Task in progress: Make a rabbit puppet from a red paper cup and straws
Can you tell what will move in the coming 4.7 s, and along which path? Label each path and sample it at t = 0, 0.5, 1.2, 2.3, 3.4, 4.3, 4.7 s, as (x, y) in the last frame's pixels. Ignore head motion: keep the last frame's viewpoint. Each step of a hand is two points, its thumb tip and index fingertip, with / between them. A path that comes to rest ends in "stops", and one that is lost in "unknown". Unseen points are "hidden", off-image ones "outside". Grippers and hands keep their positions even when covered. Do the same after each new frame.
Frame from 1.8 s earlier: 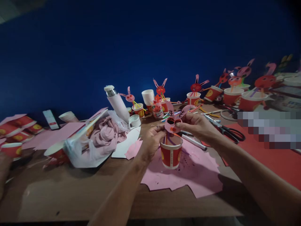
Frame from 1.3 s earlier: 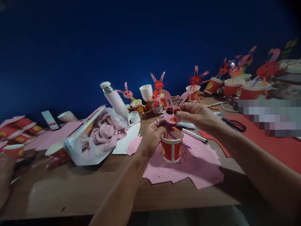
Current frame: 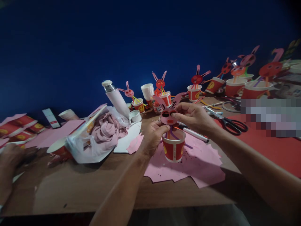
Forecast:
left hand: (173, 126)/(176, 120) (173, 123)/(174, 119) (171, 121)/(174, 121) (175, 122)/(176, 120) (168, 120)/(168, 118) (167, 120)/(169, 119) (169, 121)/(171, 120)
right hand: (172, 116)/(172, 116) (172, 117)/(172, 117) (175, 114)/(175, 121) (171, 119)/(171, 118) (174, 120)/(172, 121) (177, 119)/(177, 123) (173, 123)/(172, 124)

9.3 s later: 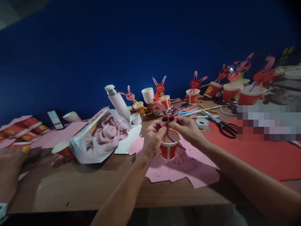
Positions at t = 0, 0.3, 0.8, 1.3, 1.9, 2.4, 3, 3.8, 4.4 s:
red paper cup puppet with pink rabbit face: (169, 143) (169, 143) (171, 143) (176, 150) (175, 150) (177, 149) stops
left hand: (169, 126)/(167, 123) (168, 126)/(166, 123) (167, 127)/(165, 123) (162, 128)/(167, 122) (164, 125)/(162, 126) (164, 125)/(162, 125) (162, 123)/(161, 124) (163, 122)/(162, 122) (165, 125)/(167, 119)

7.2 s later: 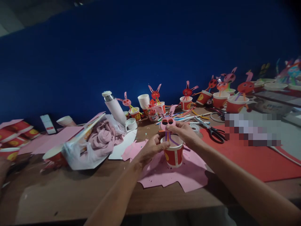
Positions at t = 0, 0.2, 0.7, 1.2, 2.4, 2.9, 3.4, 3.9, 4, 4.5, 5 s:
red paper cup puppet with pink rabbit face: (173, 149) (172, 149) (170, 145) (157, 133) (160, 127) (161, 127) (161, 128) (161, 129) (161, 129) (160, 130) (162, 132)
left hand: (171, 143)/(172, 133) (169, 140)/(169, 133) (166, 137)/(167, 129) (153, 128)/(153, 124) (153, 129)/(152, 132) (155, 133)/(153, 134) (154, 134)/(152, 136) (154, 134)/(152, 136) (154, 134)/(151, 136) (153, 133)/(153, 135) (154, 136)/(154, 136)
right hand: (167, 127)/(167, 129) (167, 127)/(166, 129) (168, 123)/(166, 126) (166, 129)/(169, 135) (169, 124)/(167, 130) (170, 125)/(169, 132) (172, 127)/(172, 134) (173, 127)/(172, 134) (172, 127)/(172, 134) (171, 125)/(170, 131) (166, 133)/(165, 119)

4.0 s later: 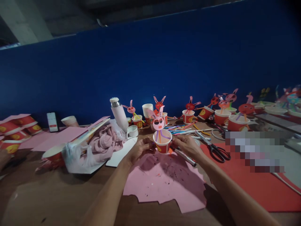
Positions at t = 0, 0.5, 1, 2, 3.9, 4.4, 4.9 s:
red paper cup puppet with pink rabbit face: (162, 140) (162, 141) (164, 144) (161, 142) hidden (143, 125) (137, 126)
black-handled scissors: (213, 148) (213, 148) (213, 148) (213, 148) (213, 146) (211, 148) (184, 140)
left hand: (155, 145)/(152, 146) (154, 143)/(153, 145) (155, 146)/(155, 147) (146, 134)/(148, 143) unknown
right hand: (174, 140)/(172, 147) (172, 137)/(171, 143) (167, 145)/(168, 131) (167, 148)/(166, 133) (207, 142)/(209, 141) (217, 147)/(214, 148) (188, 142)/(183, 135)

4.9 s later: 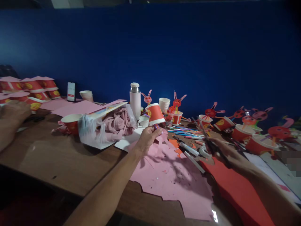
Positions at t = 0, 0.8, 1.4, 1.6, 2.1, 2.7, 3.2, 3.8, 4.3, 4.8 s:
red paper cup puppet with pink rabbit face: (156, 117) (161, 120) (163, 122) (164, 122) (165, 122) (164, 122) (165, 122) (165, 122) (167, 123) (168, 125)
black-handled scissors: (212, 146) (193, 158) (190, 156) stops
left hand: (163, 129)/(164, 131) (167, 134)/(167, 138) (171, 136)/(170, 138) (171, 136)/(172, 139) (171, 136)/(172, 139) (171, 136)/(170, 140) (171, 136)/(169, 138) (171, 137)/(169, 139) (171, 139)/(170, 141) (171, 140)/(172, 142)
right hand: (210, 149)/(202, 140) (192, 160)/(184, 150) (191, 162)/(184, 153) (191, 163)/(183, 153) (191, 162)/(184, 155) (190, 161)/(184, 155) (190, 160)/(183, 155) (191, 161)/(184, 156) (192, 165)/(185, 159) (193, 165)/(186, 159)

